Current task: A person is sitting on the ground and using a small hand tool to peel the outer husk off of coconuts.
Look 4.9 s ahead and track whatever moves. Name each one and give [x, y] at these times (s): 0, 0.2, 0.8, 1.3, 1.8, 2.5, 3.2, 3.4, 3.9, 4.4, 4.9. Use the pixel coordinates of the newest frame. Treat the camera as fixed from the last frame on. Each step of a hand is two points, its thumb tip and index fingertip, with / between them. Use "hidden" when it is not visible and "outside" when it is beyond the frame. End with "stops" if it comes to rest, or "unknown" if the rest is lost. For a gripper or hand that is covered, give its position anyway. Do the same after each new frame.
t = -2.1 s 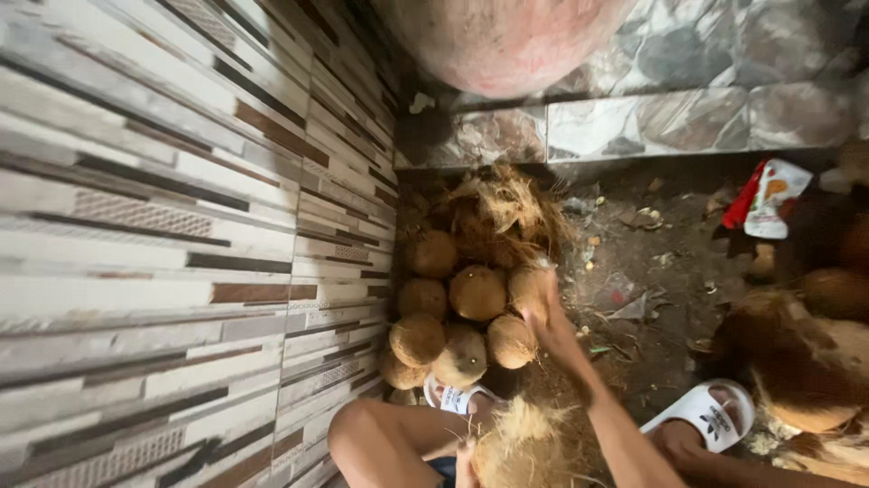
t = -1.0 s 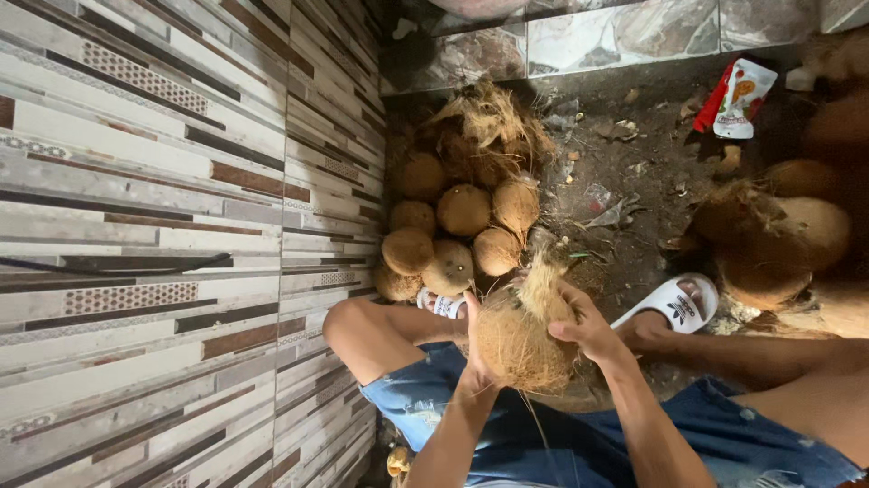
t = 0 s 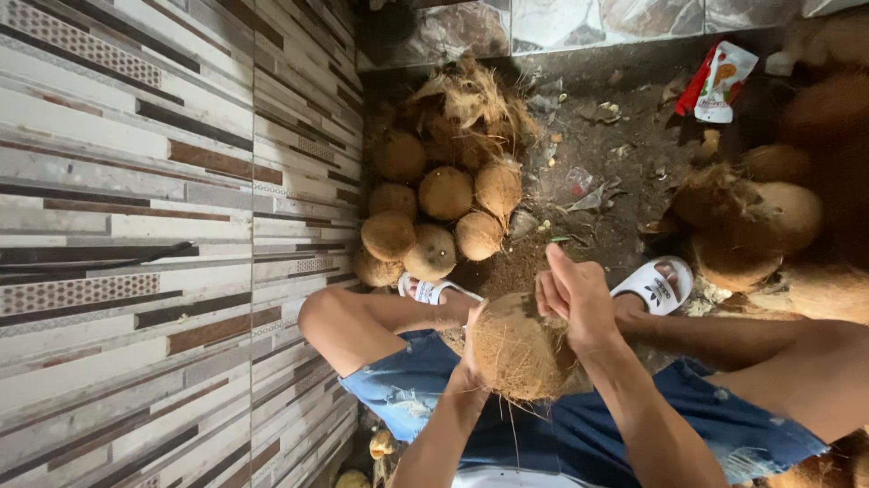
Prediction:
round brown coconut: [519, 348] [517, 336] [522, 338] [521, 335] [512, 338] [515, 315] [493, 376] [479, 434] [493, 456] [523, 364] [491, 283]
pale tuft of coconut husk: [559, 309] [569, 291] [569, 289] [569, 298] [566, 292] [609, 273] [649, 269] [646, 287] [537, 472] [581, 350] [545, 282]
left hand: [479, 296]/[524, 307] [482, 296]/[527, 307] [486, 292]/[529, 305] [484, 290]/[525, 304] [474, 287]/[504, 299] [473, 276]/[506, 287] [455, 353]/[503, 338] [443, 389]/[492, 386] [516, 368]/[514, 378] [453, 336]/[514, 316] [459, 274]/[476, 259]
right hand: [557, 254]/[573, 315] [587, 241]/[591, 299] [543, 281]/[549, 312] [575, 262]/[581, 317] [580, 271]/[561, 287] [597, 272]/[583, 306] [613, 275]/[610, 262] [614, 288]/[606, 282] outside/[504, 408] [579, 358]/[560, 334] [537, 265]/[555, 258]

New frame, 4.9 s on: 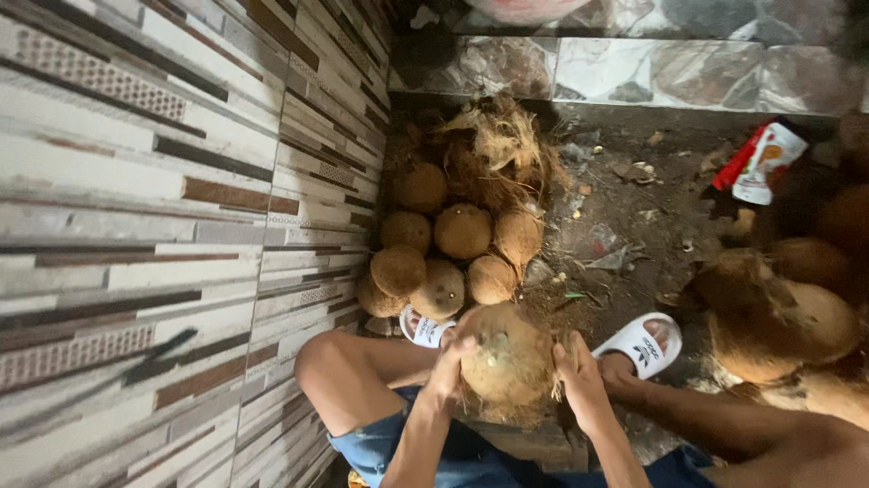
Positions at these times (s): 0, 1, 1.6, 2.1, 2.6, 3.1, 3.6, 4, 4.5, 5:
round brown coconut: [504, 355] [474, 288] [462, 317] [463, 298] [482, 261] [488, 243] [490, 249] [488, 248] stops
pale tuft of coconut husk: [562, 366] [497, 99] [507, 130] [503, 134] [503, 134] [503, 134] [503, 134] [503, 134] hidden hidden
left hand: [474, 346]/[490, 322] [447, 283]/[458, 289] [433, 309]/[436, 297] [436, 291]/[440, 291] [479, 246]/[450, 248] [483, 236]/[466, 235] [486, 246]/[468, 232] [498, 293]/[474, 262] [508, 343]/[494, 318] [567, 315]/[554, 292]
right hand: [557, 349]/[573, 334] [478, 130]/[506, 89] [473, 184]/[496, 138] [485, 210]/[499, 183] [477, 268]/[502, 244] [475, 270]/[507, 226] [480, 276]/[517, 240] [491, 328]/[503, 287] [544, 383]/[554, 355] [740, 308]/[746, 267]

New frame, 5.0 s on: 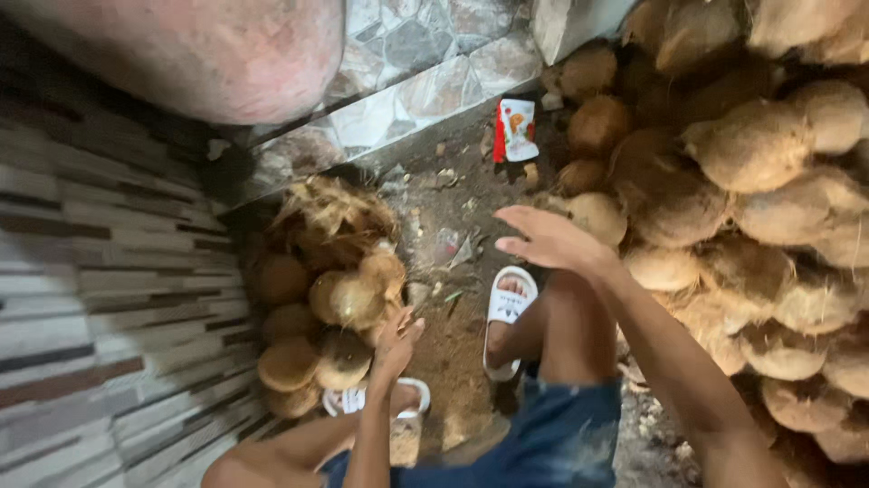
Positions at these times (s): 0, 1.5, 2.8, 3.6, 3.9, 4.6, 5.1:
left hand: [426, 323]/[414, 310] [576, 220]/[564, 208] [549, 95]/[530, 93] [575, 77]/[548, 69] [580, 62]/[548, 76] [527, 71]/[549, 77] [578, 42]/[538, 80]
right hand: [497, 251]/[496, 219] [553, 95]/[598, 57] [552, 97]/[594, 46] [575, 74]/[594, 52] [566, 74]/[614, 43] [584, 45]/[598, 60] [597, 53]/[597, 57]

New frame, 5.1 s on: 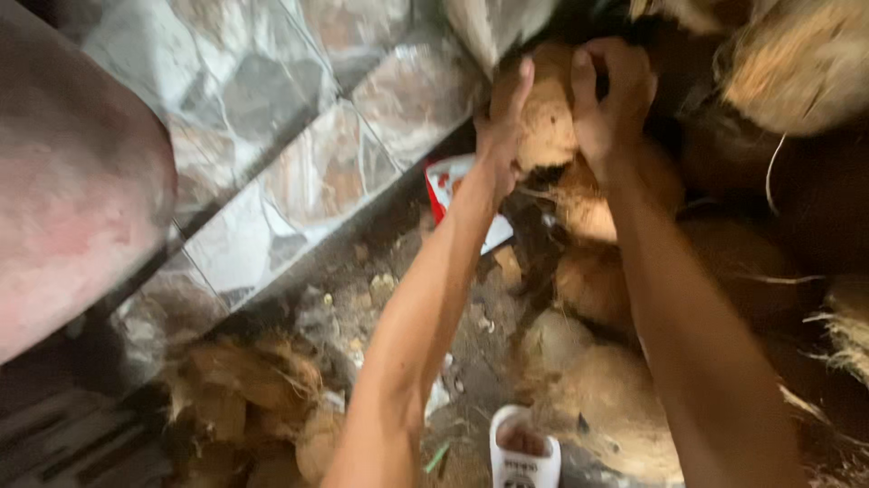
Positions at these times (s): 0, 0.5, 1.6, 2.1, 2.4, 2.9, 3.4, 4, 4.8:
large fibrous brown coconut: [554, 108] [509, 158] hidden outside outside outside outside outside outside
left hand: [530, 75]/[481, 112] [463, 157]/[467, 134] unknown
right hand: [581, 58]/[583, 58] [504, 156]/[503, 120] unknown

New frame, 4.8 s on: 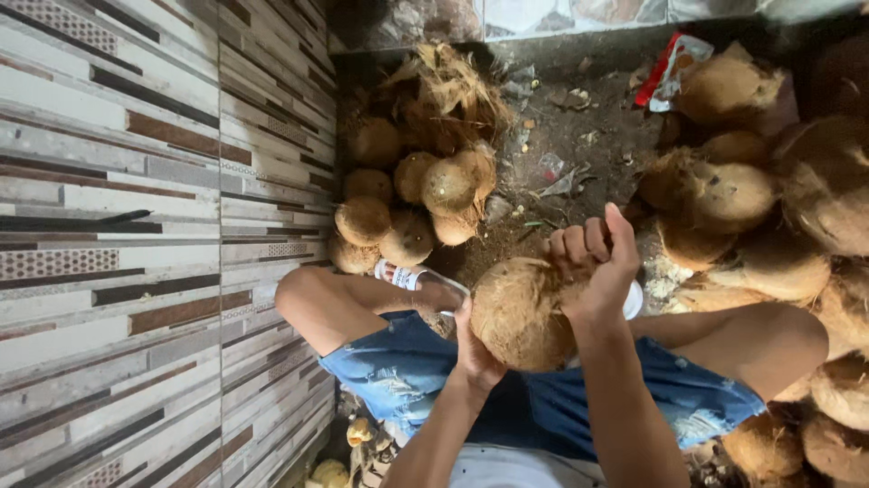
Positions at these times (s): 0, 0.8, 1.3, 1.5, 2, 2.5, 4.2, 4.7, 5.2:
large fibrous brown coconut: [524, 314] [479, 327] [459, 312] [460, 292] [467, 271] [490, 325] [481, 281] [478, 282] [488, 312]
brown tuft of coconut husk: [573, 274] [532, 259] [596, 221] [525, 240] [487, 149] [464, 60] hidden hidden hidden
left hand: [466, 296]/[511, 285] [433, 336]/[474, 298] [409, 312]/[447, 289] [412, 291]/[451, 270] [422, 261]/[460, 253] [440, 343]/[460, 336] [442, 285]/[453, 272] [434, 283]/[448, 259] [448, 295]/[481, 298]
right hand: [612, 214]/[605, 269] [558, 222]/[551, 254] [628, 167]/[607, 218] [542, 191]/[533, 210] [494, 125]/[493, 157] [461, 45]/[476, 59] [473, 173]/[462, 176] [525, 271]/[499, 247] [512, 315]/[511, 261]

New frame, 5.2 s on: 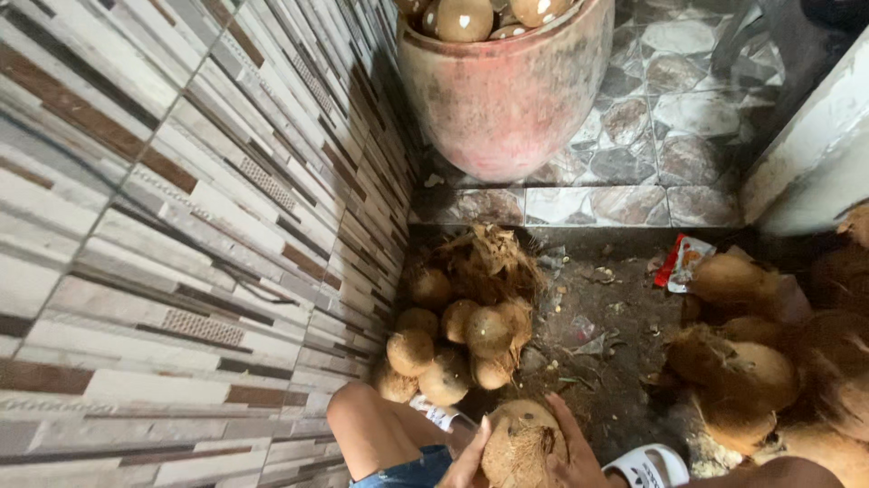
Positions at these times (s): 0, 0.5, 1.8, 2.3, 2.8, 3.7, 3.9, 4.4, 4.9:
large fibrous brown coconut: [524, 445] outside [538, 436] [539, 440] [536, 435] [512, 407] [516, 411] [536, 430] [539, 440]
left hand: [488, 417]/[518, 431] [482, 445]/[535, 450] [508, 419]/[520, 410] [508, 413]/[534, 411] [495, 402]/[530, 404] [456, 394]/[501, 386] [465, 396]/[493, 382] outside/[476, 393] [567, 487]/[492, 410]
right hand: [547, 449]/[547, 400] outside/[553, 414] [609, 399]/[592, 453] [586, 394]/[577, 456] [574, 431]/[567, 385] [576, 411]/[596, 388] [532, 418]/[556, 370] [588, 430]/[588, 414] [600, 442]/[587, 431]

